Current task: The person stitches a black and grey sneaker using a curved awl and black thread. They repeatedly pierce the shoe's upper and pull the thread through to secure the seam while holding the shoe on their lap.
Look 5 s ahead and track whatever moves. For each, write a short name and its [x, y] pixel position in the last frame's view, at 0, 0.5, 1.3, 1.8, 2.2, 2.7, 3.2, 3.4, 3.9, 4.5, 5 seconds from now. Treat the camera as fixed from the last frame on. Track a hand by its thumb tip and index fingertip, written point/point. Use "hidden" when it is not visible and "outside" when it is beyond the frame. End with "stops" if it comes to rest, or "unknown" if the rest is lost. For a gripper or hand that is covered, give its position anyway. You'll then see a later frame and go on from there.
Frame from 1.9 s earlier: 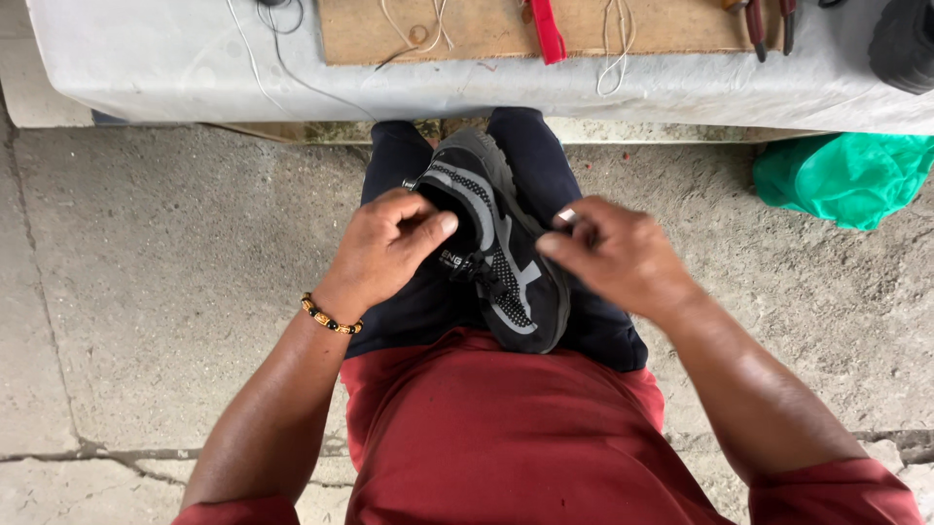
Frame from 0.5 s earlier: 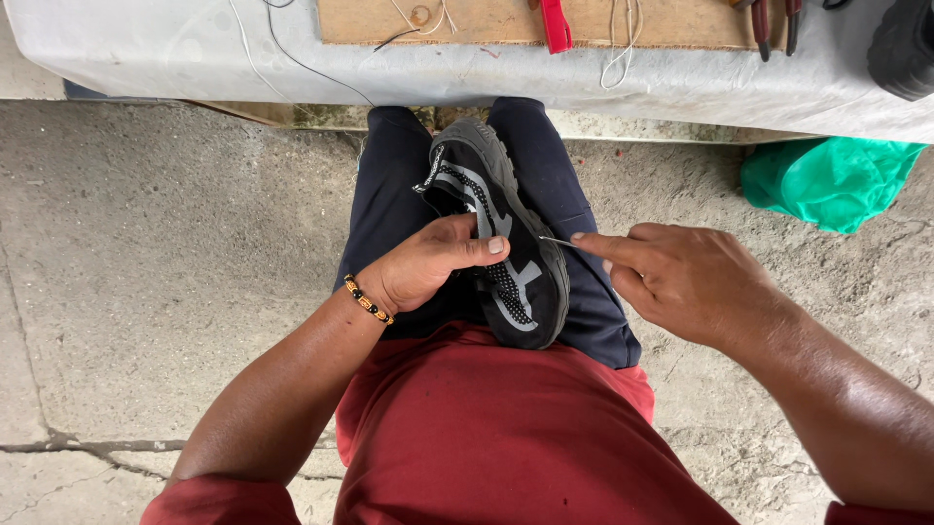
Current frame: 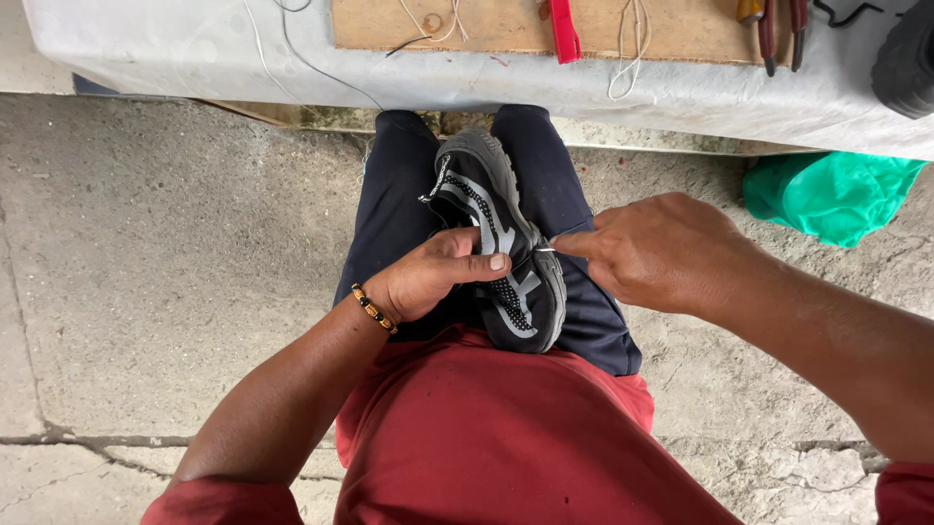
curved awl with wooden handle: [572, 251] [579, 246] [574, 246] [575, 249] [614, 233] [589, 246] [596, 236] [595, 235] [732, 254] [646, 269] [574, 239]
black thread: [324, 76] [327, 71] [434, 213] [328, 72] [328, 72] [330, 73] [434, 207] [437, 209] [460, 222] [594, 241] [466, 230]
left hand: [507, 261]/[515, 265] [472, 206]/[448, 202] [401, 208]/[407, 205] [496, 246]/[512, 243] [503, 245]/[515, 242] [470, 240]/[466, 238] [415, 207]/[421, 203] [420, 207]/[429, 204] [438, 201]/[405, 221] [483, 230]/[481, 227] [459, 229]/[432, 235]
right hand: [594, 261]/[555, 248] [589, 254]/[564, 237] [567, 240]/[568, 245] [561, 248]/[571, 249] [563, 240]/[626, 249] [547, 271]/[569, 257] [592, 237]/[580, 230] [597, 238]/[581, 233] [802, 209]/[790, 104] [652, 240]/[628, 266] [536, 256]/[572, 252]

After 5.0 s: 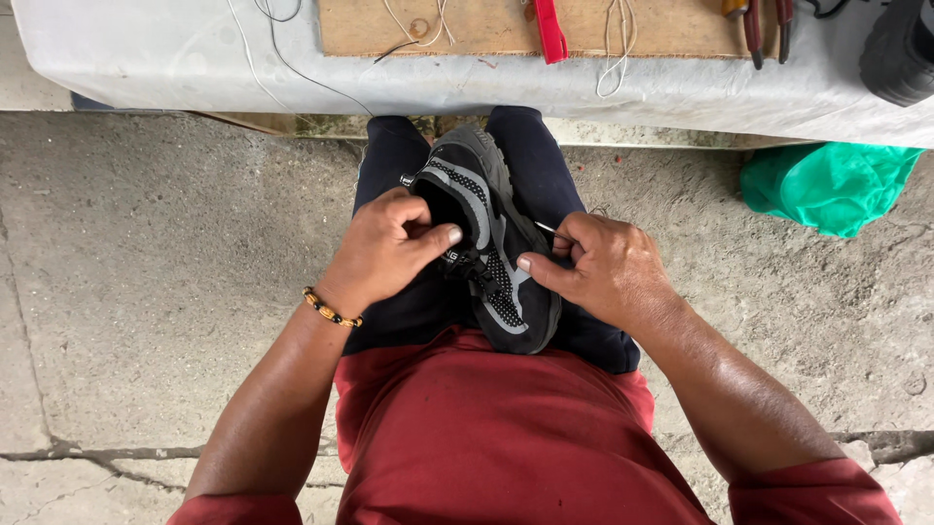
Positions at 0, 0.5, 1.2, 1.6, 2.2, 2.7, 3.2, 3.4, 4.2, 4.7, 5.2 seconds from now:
black and grey sneaker: [493, 241] [489, 240] [491, 243] [494, 241] [474, 213] [482, 233] [487, 237] [491, 234] [566, 240] [499, 226] [496, 232]
curved awl with wooden handle: [566, 239] [561, 233] [537, 234] [702, 195] [694, 180] [556, 256] [549, 266] [550, 261] [657, 252] [566, 261] [608, 252]
black thread: [458, 233] [438, 228] [359, 203] [611, 192] [585, 200] [345, 84] [338, 82] [341, 81] [333, 68] [333, 72] [336, 82]
left hand: [452, 232]/[425, 239] [430, 220]/[400, 239] [342, 182]/[337, 170] [458, 192]/[441, 215] [516, 261]/[506, 224] [502, 232]/[497, 232] [487, 245]/[477, 249] [496, 262]/[484, 247] [309, 84]/[293, 74] [444, 176]/[434, 181] [520, 251]/[520, 237]
right hand: [529, 257]/[564, 252] [523, 251]/[558, 251] [524, 252]/[523, 255] [683, 160]/[679, 158] [647, 164]/[653, 143] [503, 288]/[523, 232] [504, 293]/[520, 240] [507, 290]/[522, 240] [623, 262]/[614, 257] [530, 278]/[540, 260] [588, 225]/[579, 209]

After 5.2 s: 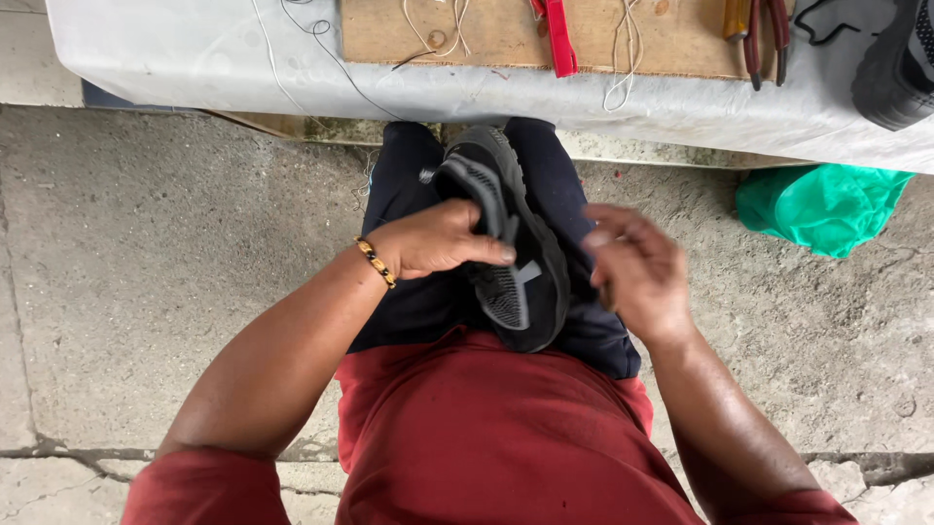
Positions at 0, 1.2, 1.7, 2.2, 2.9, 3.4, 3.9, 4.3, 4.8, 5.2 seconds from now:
black and grey sneaker: [505, 241] [481, 221] [482, 220] [485, 224] [501, 239] stops
curved awl with wooden handle: [613, 262] [574, 260] [574, 258] [566, 249] [582, 248] [575, 253] [570, 260] [595, 252] [622, 302] [589, 263]
left hand: [528, 259]/[528, 246] [508, 253]/[510, 226] [510, 257]/[508, 232] [505, 261]/[512, 243] [503, 231]/[496, 219] [438, 177]/[445, 196] [495, 255]/[515, 254] [485, 257]/[502, 255] [509, 254]/[518, 251] [427, 216]/[437, 210]
right hand: [594, 236]/[586, 221] [591, 274]/[563, 251] [591, 268]/[565, 248] [590, 255]/[552, 250] [594, 252]/[568, 241] [572, 261]/[566, 253] [556, 264]/[566, 260] [553, 263]/[607, 265] [605, 275]/[610, 299] [543, 277]/[569, 273]

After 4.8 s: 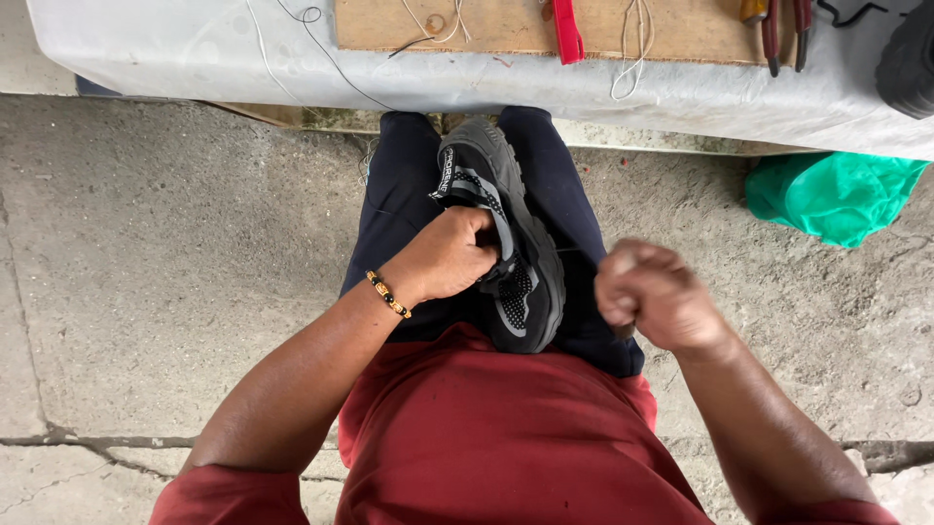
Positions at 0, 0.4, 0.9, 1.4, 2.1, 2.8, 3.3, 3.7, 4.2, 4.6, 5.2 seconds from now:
curved awl with wooden handle: [625, 299] [592, 258] [595, 240] [598, 243] [588, 235] [620, 256] [591, 248] [609, 257] [576, 250] [650, 245] [585, 272]
black thread: [344, 77] [341, 79] [343, 81] [342, 81] [342, 81] [345, 82] [339, 81] [414, 161] [413, 161] [340, 81] [340, 81]
left hand: [509, 248]/[518, 246] [424, 210]/[434, 204] [448, 223]/[466, 219] [479, 249]/[489, 235] [480, 264]/[492, 242] [478, 260]/[489, 236] [453, 232]/[424, 259] [477, 240]/[483, 235] [460, 233]/[429, 240] [530, 213]/[523, 235] [527, 264]/[532, 244]
right hand: [608, 271]/[612, 295] [544, 273]/[571, 268] [604, 241]/[586, 240] [599, 247]/[587, 241] [587, 239]/[576, 236] [621, 252]/[593, 249] [572, 252]/[559, 226] [590, 254]/[585, 242] [532, 260]/[574, 262] [647, 216]/[637, 202] [602, 290]/[571, 255]

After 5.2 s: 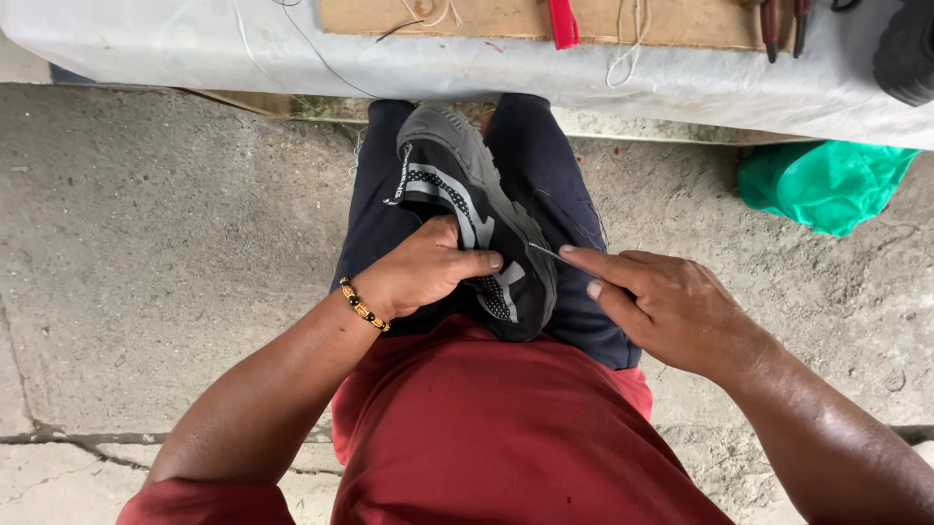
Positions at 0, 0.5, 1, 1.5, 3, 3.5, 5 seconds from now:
black and grey sneaker: [482, 223] [479, 223] [480, 226] [479, 227] [497, 227] stops
curved awl with wooden handle: [578, 264] [579, 262] [574, 260] [553, 257] [596, 241] [586, 244] [616, 232]
black thread: [327, 66] [327, 66] [327, 66] [327, 66] [423, 206] [411, 160] [318, 60]
left hand: [519, 256]/[525, 236] [498, 262]/[517, 238] [497, 267]/[514, 265] [512, 267]/[510, 260] [388, 199]/[395, 188] [486, 205]/[491, 204] [484, 242]/[502, 244]
right hand: [595, 281]/[564, 246] [608, 284]/[566, 254] [599, 271]/[559, 254] [573, 265]/[538, 256] [582, 240]/[575, 238] [576, 246]/[582, 248] [567, 237]/[630, 248]

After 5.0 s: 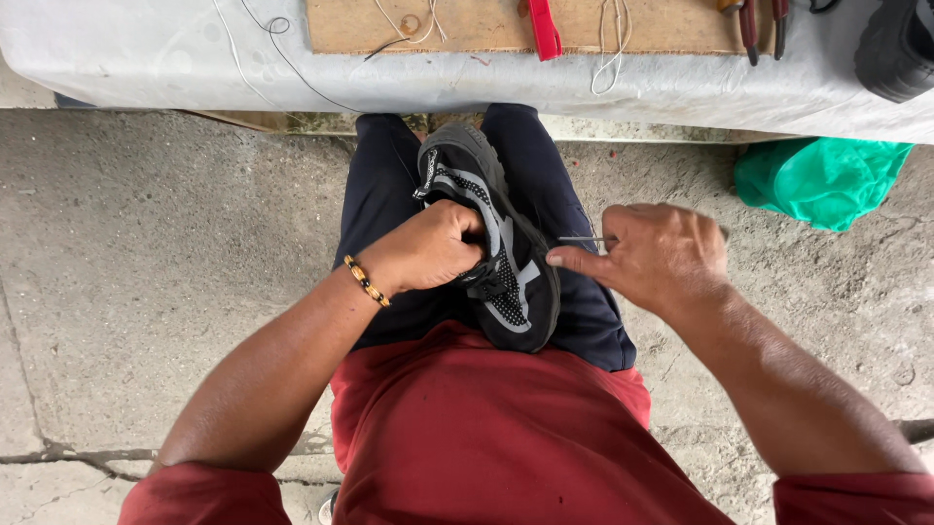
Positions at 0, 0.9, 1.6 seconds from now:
curved awl with wooden handle: [609, 239] [579, 248] [595, 263]
black thread: [309, 85] [416, 211] [431, 223]
left hand: [480, 252]/[497, 254] [391, 212]/[389, 195] [408, 211]/[399, 225]
right hand: [560, 245]/[624, 253] [577, 248]/[568, 244] [604, 258]/[579, 268]

